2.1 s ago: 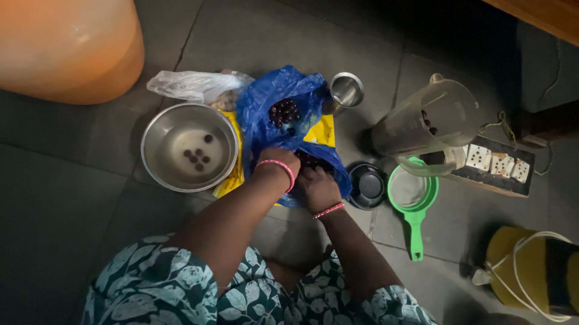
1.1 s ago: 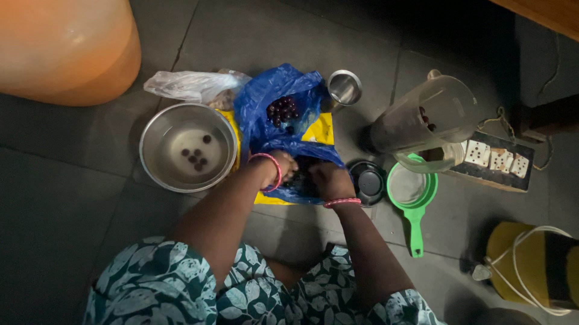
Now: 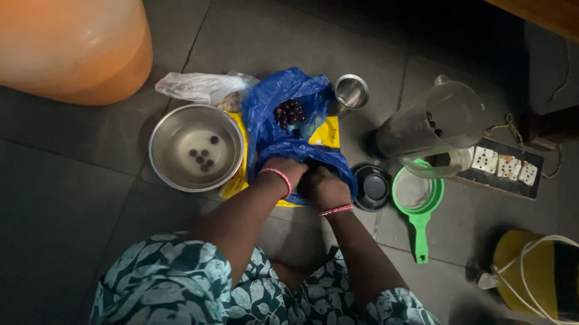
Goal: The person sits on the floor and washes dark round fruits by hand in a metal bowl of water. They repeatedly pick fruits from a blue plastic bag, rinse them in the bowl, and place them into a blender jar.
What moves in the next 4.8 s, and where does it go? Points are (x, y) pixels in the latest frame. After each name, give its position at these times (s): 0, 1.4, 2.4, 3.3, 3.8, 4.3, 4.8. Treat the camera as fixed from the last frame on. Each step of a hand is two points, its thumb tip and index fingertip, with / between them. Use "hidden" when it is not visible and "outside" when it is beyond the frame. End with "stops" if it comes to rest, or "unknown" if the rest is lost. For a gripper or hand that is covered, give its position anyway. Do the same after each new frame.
blue plastic bag of dark fruits: (306, 170) (308, 174) (300, 187) stops
handful of dark round fruits: hidden (289, 181) hidden hidden (295, 183) (231, 147) hidden
left hand: (300, 170)/(303, 170) (296, 169)/(304, 172) (291, 182)/(283, 186) (285, 188)/(281, 191) (297, 155)/(302, 169) (244, 138)/(246, 134) (214, 130)/(211, 130)
right hand: (311, 183)/(312, 178) (309, 196)/(312, 189) (301, 192)/(299, 187) (309, 183)/(308, 173) (310, 184)/(308, 172) (313, 185)/(314, 180) (320, 184)/(319, 179)

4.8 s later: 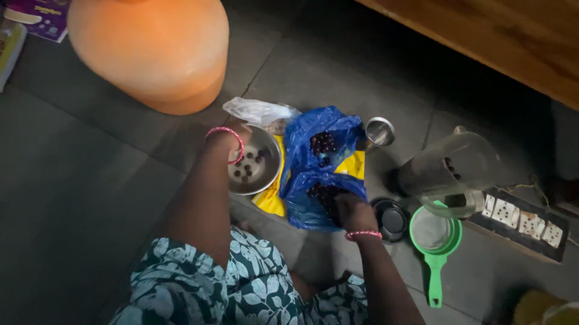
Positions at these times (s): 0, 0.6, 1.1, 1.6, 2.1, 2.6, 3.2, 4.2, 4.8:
blue plastic bag of dark fruits: (321, 200) (327, 193) (329, 188) (329, 189) (335, 189) (334, 191) (343, 182) (333, 191) (333, 191)
left hand: (249, 141)/(246, 141) (314, 176)/(315, 174) (305, 168)/(324, 155) (319, 173)/(331, 161) (326, 176)/(325, 157) (324, 169)/(324, 157) (336, 186)/(341, 180) (314, 200)/(319, 175) (312, 181)/(314, 183)
right hand: (339, 202)/(339, 197) (349, 206)/(363, 188) (361, 193)/(364, 180) (347, 192)/(359, 182) (370, 180)/(370, 175) (358, 189)/(365, 182) (365, 185)/(381, 172) (341, 199)/(344, 190) (334, 203)/(335, 191)

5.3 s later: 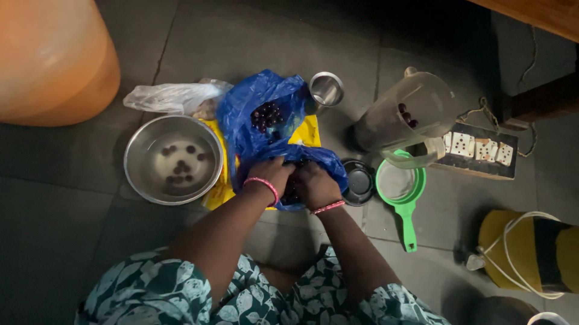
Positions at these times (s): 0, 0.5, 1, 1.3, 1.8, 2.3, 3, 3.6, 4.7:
handful of dark round fruits: hidden hidden hidden hidden hidden (273, 176) (189, 161) hidden hidden
left hand: (283, 173)/(289, 169) (286, 164)/(293, 163) (277, 169)/(284, 168) (280, 169)/(285, 170) (280, 165)/(282, 162) (285, 161)/(285, 166) (191, 159)/(188, 162) (275, 174)/(275, 173) (275, 173)/(277, 174)
right hand: (297, 183)/(297, 175) (304, 175)/(303, 166) (303, 186)/(300, 178) (305, 181)/(306, 176) (309, 170)/(308, 164) (292, 182)/(291, 176) (291, 210)/(287, 200) (297, 179)/(298, 172) (303, 176)/(309, 175)

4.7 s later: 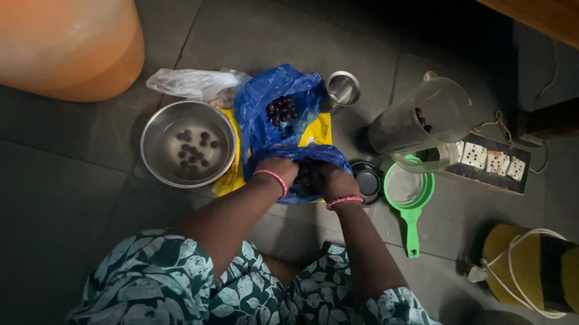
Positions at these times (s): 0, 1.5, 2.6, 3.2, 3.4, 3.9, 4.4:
left hand: (287, 171)/(289, 172) (285, 154)/(286, 151) (287, 172)/(296, 149) (287, 162)/(296, 138) (304, 157)/(308, 152) (300, 156)/(302, 166) (293, 170)/(296, 158)
right hand: (316, 176)/(322, 176) (326, 197)/(323, 186) (334, 182)/(345, 153) (313, 175)/(313, 170) (309, 180)/(308, 170) (313, 174)/(313, 168) (337, 172)/(342, 161)

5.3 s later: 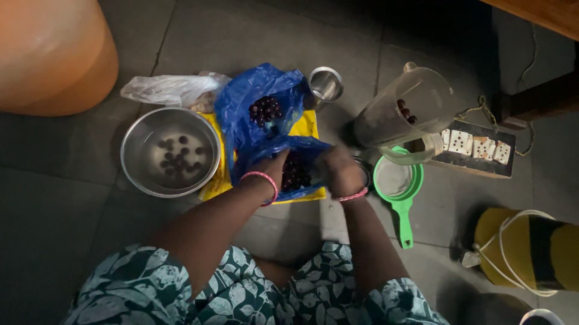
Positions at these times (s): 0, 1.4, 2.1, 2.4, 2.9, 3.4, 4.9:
left hand: (278, 168)/(288, 144) (279, 170)/(282, 163) (277, 160)/(284, 156) (205, 136)/(204, 135) (269, 147)/(273, 150) (261, 174)/(262, 158) (260, 160)/(274, 144)
right hand: (319, 163)/(320, 159) (308, 179)/(308, 173) (313, 163)/(310, 158) (315, 169)/(313, 165) (309, 174)/(308, 173) (301, 192)/(310, 184) (311, 179)/(314, 153)

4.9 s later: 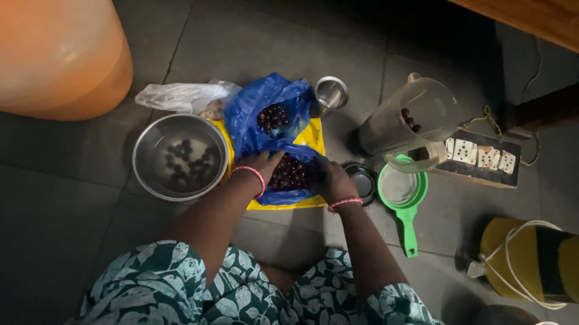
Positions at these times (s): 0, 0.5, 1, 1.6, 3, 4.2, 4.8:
left hand: (266, 166)/(280, 150) (265, 174)/(282, 152) (262, 174)/(286, 150) (270, 158)/(273, 154) (274, 169)/(277, 173) (241, 151)/(240, 152) (266, 165)/(266, 164)
right hand: (316, 184)/(319, 159) (305, 183)/(305, 172) (291, 182)/(288, 168) (292, 188)/(291, 179) (295, 183)/(294, 178) (282, 194)/(272, 186) (285, 195)/(277, 188)

